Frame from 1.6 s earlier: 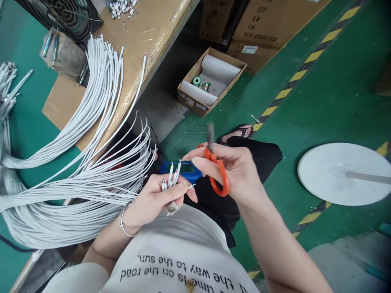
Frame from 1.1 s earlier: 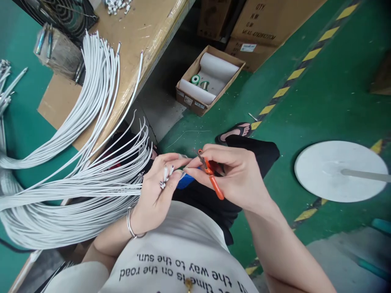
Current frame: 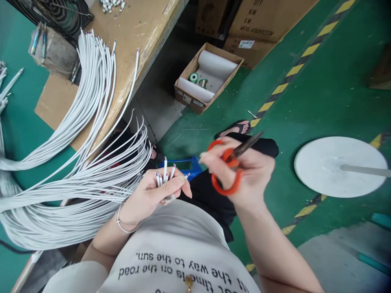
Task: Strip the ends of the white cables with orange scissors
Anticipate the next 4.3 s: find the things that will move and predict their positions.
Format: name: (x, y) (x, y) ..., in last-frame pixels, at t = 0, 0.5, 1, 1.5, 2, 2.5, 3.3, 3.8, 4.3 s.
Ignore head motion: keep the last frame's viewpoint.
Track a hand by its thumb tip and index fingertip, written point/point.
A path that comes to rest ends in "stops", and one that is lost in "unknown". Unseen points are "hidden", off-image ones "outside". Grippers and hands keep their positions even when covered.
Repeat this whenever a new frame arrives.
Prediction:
orange-handled scissors: (232, 159) (223, 168) (225, 168) (241, 158) (207, 167) (211, 181) (209, 186) (241, 169) (226, 169)
bunch of white cables: (165, 177) (167, 175) (167, 170) (168, 158) (169, 173) (164, 173) (164, 174) (159, 160) (165, 162)
left hand: (186, 176)/(186, 195) (192, 177)/(192, 186) (182, 169)/(188, 173) (173, 163)/(177, 167) (181, 176)/(177, 182) (180, 174)/(184, 177) (185, 175)/(186, 177) (171, 164)/(179, 161) (175, 167)/(177, 173)
right hand: (197, 156)/(204, 167) (191, 170)/(195, 175) (192, 166)/(199, 169) (215, 153)/(218, 160) (175, 174)/(182, 174) (188, 182)/(210, 191) (202, 182)/(225, 192) (209, 161)/(235, 184) (198, 167)/(210, 178)

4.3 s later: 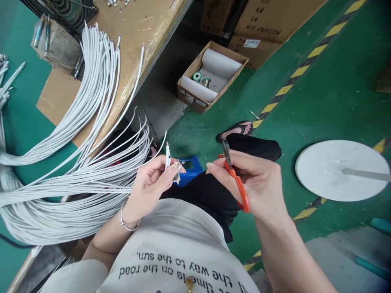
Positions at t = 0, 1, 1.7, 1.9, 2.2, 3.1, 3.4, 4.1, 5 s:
orange-handled scissors: (232, 169) (240, 167) (229, 161) (213, 181) (210, 184) (208, 185) (213, 180) (202, 183) (238, 159)
bunch of white cables: (169, 160) (168, 169) (168, 165) (167, 168) (168, 171) (168, 171) (166, 167) (163, 165) (157, 167)
left hand: (178, 166)/(180, 172) (184, 175)/(181, 184) (181, 171)/(184, 176) (181, 169)/(184, 176) (184, 172)/(184, 177) (183, 171)/(184, 178) (182, 169)/(183, 174) (178, 166)/(178, 168) (175, 166)/(179, 172)
right hand: (202, 166)/(214, 178) (209, 153)/(213, 174) (199, 156)/(216, 176) (190, 177)/(214, 186) (196, 179)/(223, 189) (198, 181)/(224, 189) (195, 173)/(227, 186) (194, 179)/(219, 192) (216, 149)/(224, 175)

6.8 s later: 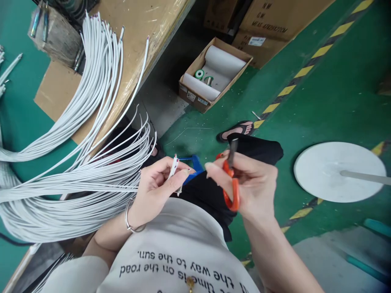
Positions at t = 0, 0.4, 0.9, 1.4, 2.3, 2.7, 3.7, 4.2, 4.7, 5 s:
orange-handled scissors: (230, 169) (211, 186) (214, 188) (245, 176) (220, 184) (215, 185) (216, 188) (242, 177) (221, 186) (212, 185)
bunch of white cables: (173, 168) (171, 171) (169, 172) (165, 160) (167, 171) (168, 171) (169, 171) (176, 163) (173, 163) (172, 166)
left hand: (187, 172)/(189, 176) (190, 171)/(188, 174) (190, 172)/(189, 176) (178, 164)/(187, 161) (191, 173)/(193, 171) (189, 174)/(193, 172) (191, 174)/(196, 175) (178, 164)/(182, 170) (187, 168)/(186, 169) (190, 170)/(188, 173)
right hand: (201, 165)/(217, 181) (192, 184)/(226, 199) (202, 181)/(233, 198) (216, 163)/(244, 190) (197, 178)/(229, 195) (201, 178)/(229, 195) (205, 178)/(234, 198) (214, 166)/(237, 192) (198, 177)/(227, 194) (197, 179)/(224, 194)

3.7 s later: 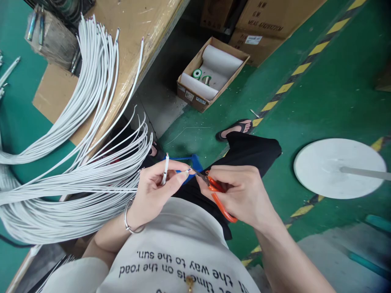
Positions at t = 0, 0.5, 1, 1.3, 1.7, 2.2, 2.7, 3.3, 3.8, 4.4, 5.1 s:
orange-handled scissors: (213, 186) (238, 174) (217, 183) (209, 183) (209, 182) (208, 183) (249, 161) (207, 181) (204, 183) (255, 154) (206, 180)
bunch of white cables: (166, 170) (172, 162) (169, 162) (169, 165) (170, 166) (169, 167) (159, 174) (166, 168) (167, 171) (160, 173) (163, 164)
left hand: (187, 172)/(192, 173) (174, 163)/(179, 169) (183, 167)/(182, 167) (186, 169)/(185, 171) (187, 168)/(185, 171) (186, 167)/(182, 169) (178, 169)/(179, 170) (183, 168)/(182, 171) (184, 169)/(181, 171) (179, 170)/(178, 174) (179, 165)/(179, 168)
right hand: (202, 176)/(230, 195) (211, 164)/(233, 189) (195, 176)/(223, 191) (194, 178)/(220, 192) (200, 179)/(225, 192) (204, 178)/(228, 194) (231, 155)/(240, 183) (194, 176)/(217, 189) (199, 178)/(222, 191) (232, 146)/(243, 171) (203, 175)/(226, 188)

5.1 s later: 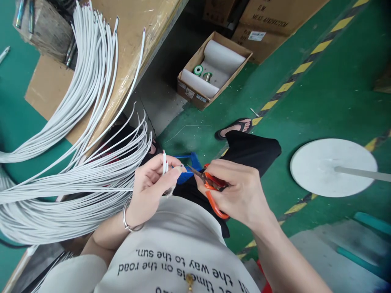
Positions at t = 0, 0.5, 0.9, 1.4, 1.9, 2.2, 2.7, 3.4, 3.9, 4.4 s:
orange-handled scissors: (208, 181) (207, 183) (207, 183) (208, 183) (206, 182) (211, 182) (223, 184) (274, 148) (213, 173) (225, 174)
bunch of white cables: (165, 166) (165, 166) (166, 167) (168, 170) (169, 172) (166, 174) (173, 175) (170, 173) (176, 175) (173, 174)
left hand: (182, 167)/(181, 170) (181, 168)/(181, 171) (182, 168)/(182, 171) (187, 171)/(184, 175) (190, 173)/(185, 177) (184, 174)/(181, 179) (188, 176)/(186, 181) (185, 175)/(184, 180) (190, 177)/(185, 183) (188, 174)/(190, 177)
right hand: (205, 176)/(229, 191) (206, 178)/(227, 196) (206, 177)/(227, 197) (207, 177)/(223, 196) (204, 173)/(218, 195) unknown

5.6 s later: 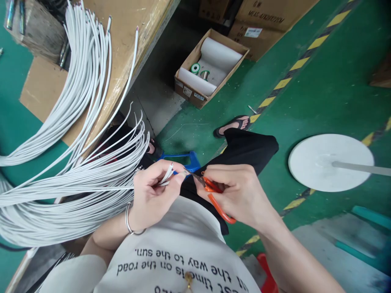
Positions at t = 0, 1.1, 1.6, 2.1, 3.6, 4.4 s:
orange-handled scissors: (209, 186) (207, 184) (207, 184) (218, 176) (228, 162) (282, 140)
bunch of white cables: (167, 174) (168, 170) (168, 170) (169, 168) (175, 167) (170, 170)
right hand: (201, 180)/(231, 193) (197, 181)/(223, 191) (203, 180)/(227, 193) (197, 166)/(235, 188) (199, 149)/(212, 166) (230, 133)/(231, 159)

